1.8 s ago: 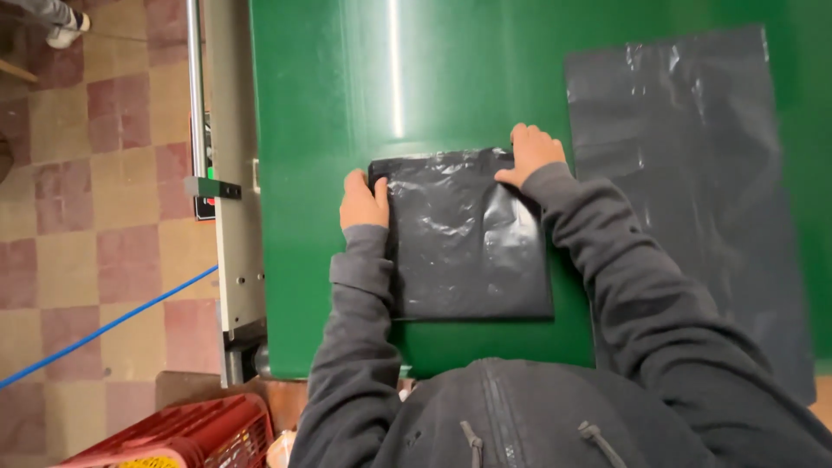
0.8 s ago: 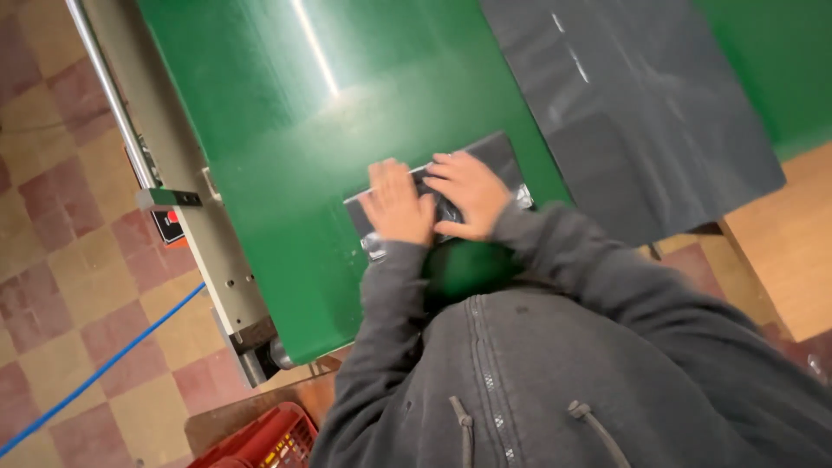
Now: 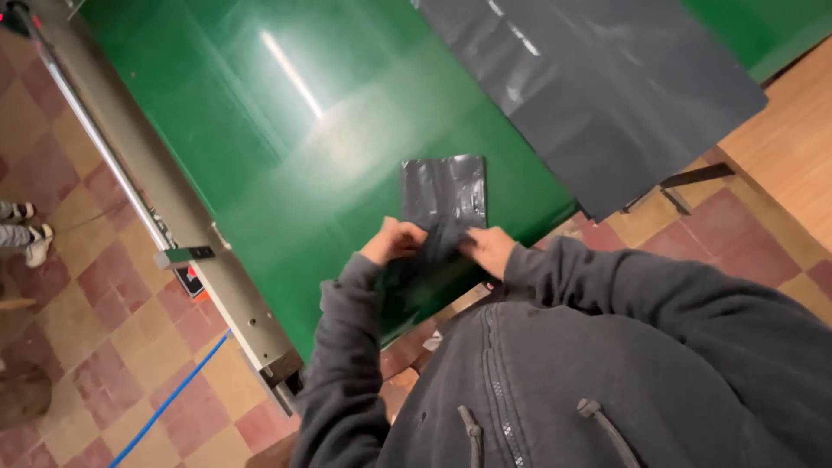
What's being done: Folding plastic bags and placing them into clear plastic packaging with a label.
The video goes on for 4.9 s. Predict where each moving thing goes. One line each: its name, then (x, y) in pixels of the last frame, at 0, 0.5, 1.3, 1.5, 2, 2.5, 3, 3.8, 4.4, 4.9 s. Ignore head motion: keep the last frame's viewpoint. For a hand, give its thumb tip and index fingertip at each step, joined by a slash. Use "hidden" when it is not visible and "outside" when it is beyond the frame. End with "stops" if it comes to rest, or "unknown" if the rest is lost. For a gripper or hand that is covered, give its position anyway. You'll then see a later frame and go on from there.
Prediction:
black plastic bag: (442, 214) (424, 255) stops
black plastic bag: (591, 72) (591, 72) (499, 59) (499, 59) (510, 72) (509, 61) (506, 94) (546, 105) (585, 87) (609, 30)
clear package with yellow label: hidden hidden hidden hidden hidden hidden hidden (403, 454) (403, 454) (421, 453)
left hand: (406, 232)/(423, 235) (528, 244)/(533, 196) (432, 82)/(426, 95) (437, 81)/(425, 94) (397, 71)/(436, 50) (485, 76)/(452, 50) (507, 156)/(491, 142) (492, 122)/(479, 126) (455, 360)/(455, 354) (437, 442)/(437, 443)
right hand: (462, 244)/(455, 234) (612, 225)/(606, 166) outside outside outside (535, 77)/(524, 31) (528, 92)/(522, 22) (586, 105)/(582, 97) (586, 89)/(581, 77) (595, 42)/(598, 33)

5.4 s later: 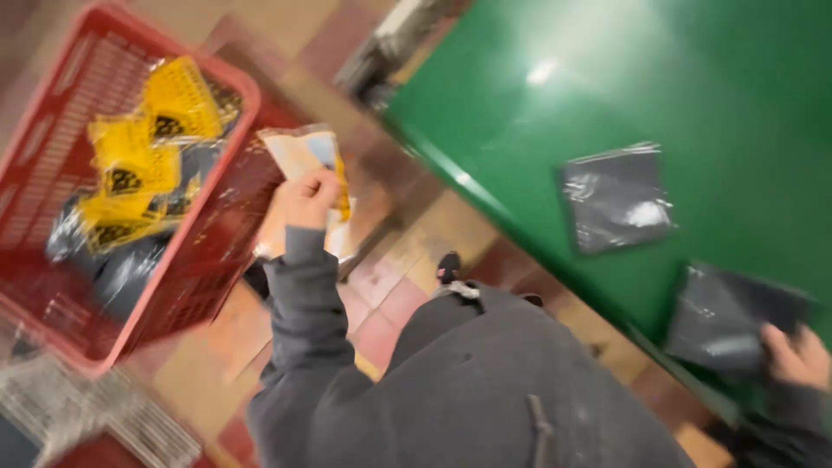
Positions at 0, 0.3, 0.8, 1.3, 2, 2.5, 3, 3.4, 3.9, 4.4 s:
black plastic bag: (734, 320) (669, 320) (696, 307) (719, 314) (675, 290) (627, 285) (683, 291) (673, 274) (667, 273) (662, 278)
clear package with yellow label: (309, 166) (641, 179) (693, 190) (679, 192) (695, 192) (714, 200) (721, 208) (698, 202) (701, 203) (706, 209)
left hand: (340, 184)/(340, 184) (644, 237)/(635, 234) (688, 247)/(685, 241) (677, 243)/(670, 237) (699, 246)/(701, 241) (717, 249)/(719, 247) (745, 273)/(734, 267) (671, 223)/(650, 219) (642, 215)/(638, 209) (648, 220)/(643, 219)
right hand: (765, 324)/(770, 315) (716, 326)/(718, 312) (727, 328)/(732, 325) (752, 333)/(764, 324) (699, 307)/(722, 289) (671, 277)/(675, 263) (691, 260)/(705, 276) (718, 266)/(729, 262) (724, 266)/(727, 275) (718, 275)/(727, 289)

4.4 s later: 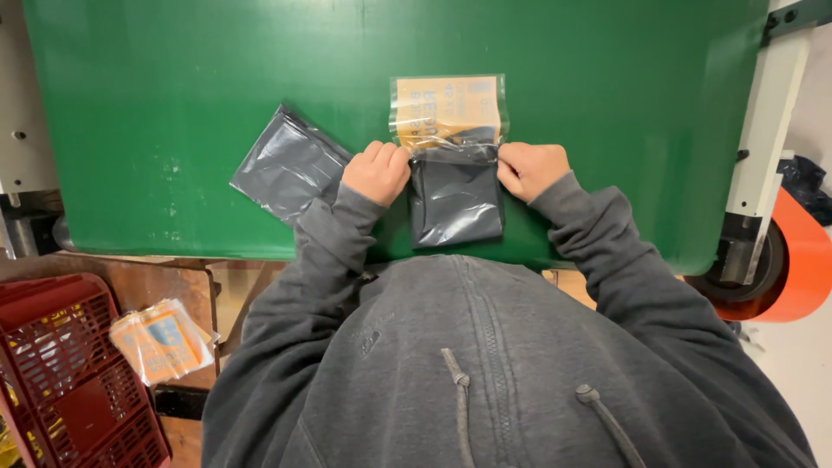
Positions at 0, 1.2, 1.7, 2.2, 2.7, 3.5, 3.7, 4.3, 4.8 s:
black plastic bag: (455, 195) (441, 210) (431, 202) (437, 213) (440, 224) (381, 208) (427, 154) (444, 145) (426, 150)
clear package with yellow label: (447, 116) (436, 132) (419, 135) (426, 155) (426, 194) (377, 216) (416, 155) (439, 141) (419, 148)
left hand: (405, 158)/(400, 160) (390, 166)/(390, 169) (383, 172)/(376, 173) (394, 203)/(392, 197) (399, 255)/(399, 248) (310, 235)/(302, 213) (409, 206)/(407, 195) (437, 211)/(441, 204) (410, 192)/(408, 140)
right hand: (497, 162)/(512, 169) (472, 171)/(478, 172) (471, 170)/(471, 174) (485, 193)/(484, 193) (488, 245)/(486, 242) (471, 157)/(436, 133) (515, 160)/(496, 142) (442, 208)/(440, 181) (427, 246)/(403, 236)

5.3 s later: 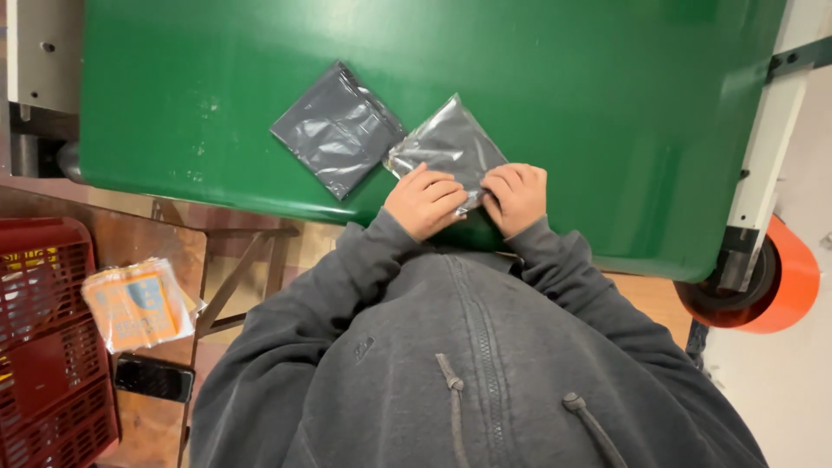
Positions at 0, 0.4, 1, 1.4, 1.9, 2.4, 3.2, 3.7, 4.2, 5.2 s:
black plastic bag: (337, 130) (337, 130) (337, 130) (337, 130) (337, 130) (490, 124) (301, 287) outside (19, 395) hidden
black plastic bag: (450, 152) (430, 252) (374, 296) (329, 331) (314, 336) hidden hidden hidden hidden hidden
clear package with yellow label: (449, 152) (421, 267) (352, 323) (301, 363) (285, 367) outside outside outside outside hidden
black plastic bag: hidden hidden hidden hidden hidden hidden outside outside outside (486, 44)
left hand: (464, 207)/(465, 193) (404, 268)/(414, 250) (325, 363)/(319, 359) (319, 359)/(307, 370) (256, 373)/(242, 388) outside (268, 306)/(255, 303) outside outside (343, 174)/(366, 157)
right hand: (480, 193)/(480, 182) (447, 263)/(449, 241) (358, 331)/(385, 309) (351, 315)/(364, 308) (364, 299)/(357, 281) (500, 128)/(493, 77) (374, 215)/(373, 210) unknown

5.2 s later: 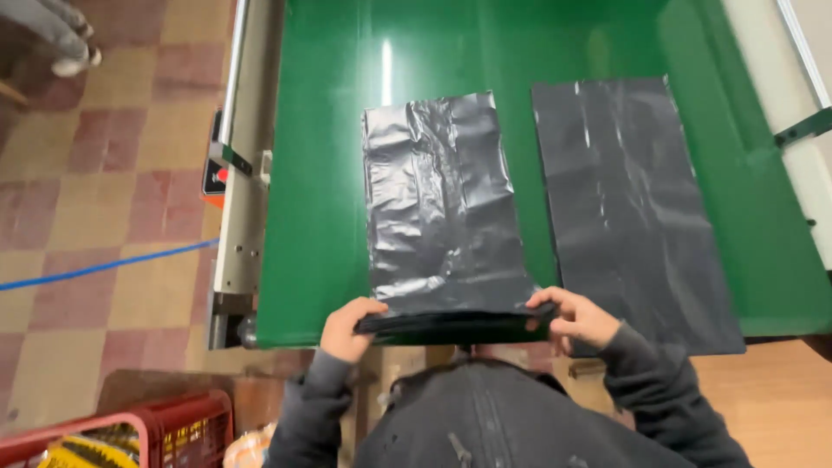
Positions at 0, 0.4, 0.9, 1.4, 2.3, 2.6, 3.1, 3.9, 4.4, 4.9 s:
black plastic bag: (445, 218) (425, 208) (430, 210) (431, 237) (474, 265) (478, 262) (483, 296) (410, 299) stops
black plastic bag: (630, 208) (630, 208) (630, 208) (630, 208) (630, 208) (630, 208) (630, 208) (554, 205) (569, 215) (560, 232)
left hand: (370, 327)/(386, 309) (355, 179)/(346, 181) (383, 182)/(367, 178) (347, 219)/(349, 214) (440, 294)/(437, 300) (441, 258)/(427, 267) (504, 317)/(476, 281) (453, 200)/(497, 203) (606, 250)/(598, 218) (468, 212)/(488, 207)
right hand: (543, 320)/(529, 300) (474, 167)/(493, 161) (463, 157)/(471, 143) (489, 258)/(492, 244) (455, 316)/(446, 291) (493, 280)/(492, 275) (571, 404)/(575, 364) (645, 159)/(647, 146) (621, 151)/(624, 134) (657, 261)/(652, 264)

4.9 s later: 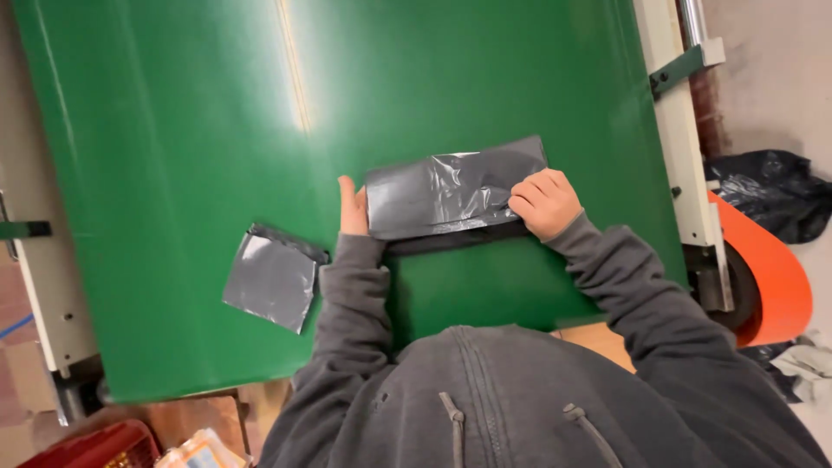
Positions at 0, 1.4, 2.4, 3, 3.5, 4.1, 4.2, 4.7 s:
black plastic bag: (455, 192) (475, 192) (511, 231) (502, 231) (522, 199) (528, 295) (513, 300) (496, 291)
clear package with yellow label: (202, 454) (202, 454) (202, 454) (202, 454) outside (341, 284) (386, 254) (395, 248)
left hand: (346, 181)/(370, 173) (440, 263)/(423, 213) (462, 233)/(442, 227) (331, 385)/(327, 373) outside (352, 317)/(354, 312) (403, 291)/(401, 289) (421, 280)/(415, 279)
right hand: (508, 195)/(510, 200) (478, 213)/(496, 173) (522, 268)/(518, 258) (454, 270)/(452, 260) (481, 234)/(491, 228) (510, 302)/(511, 291) (505, 306)/(504, 296) (496, 302)/(500, 297)

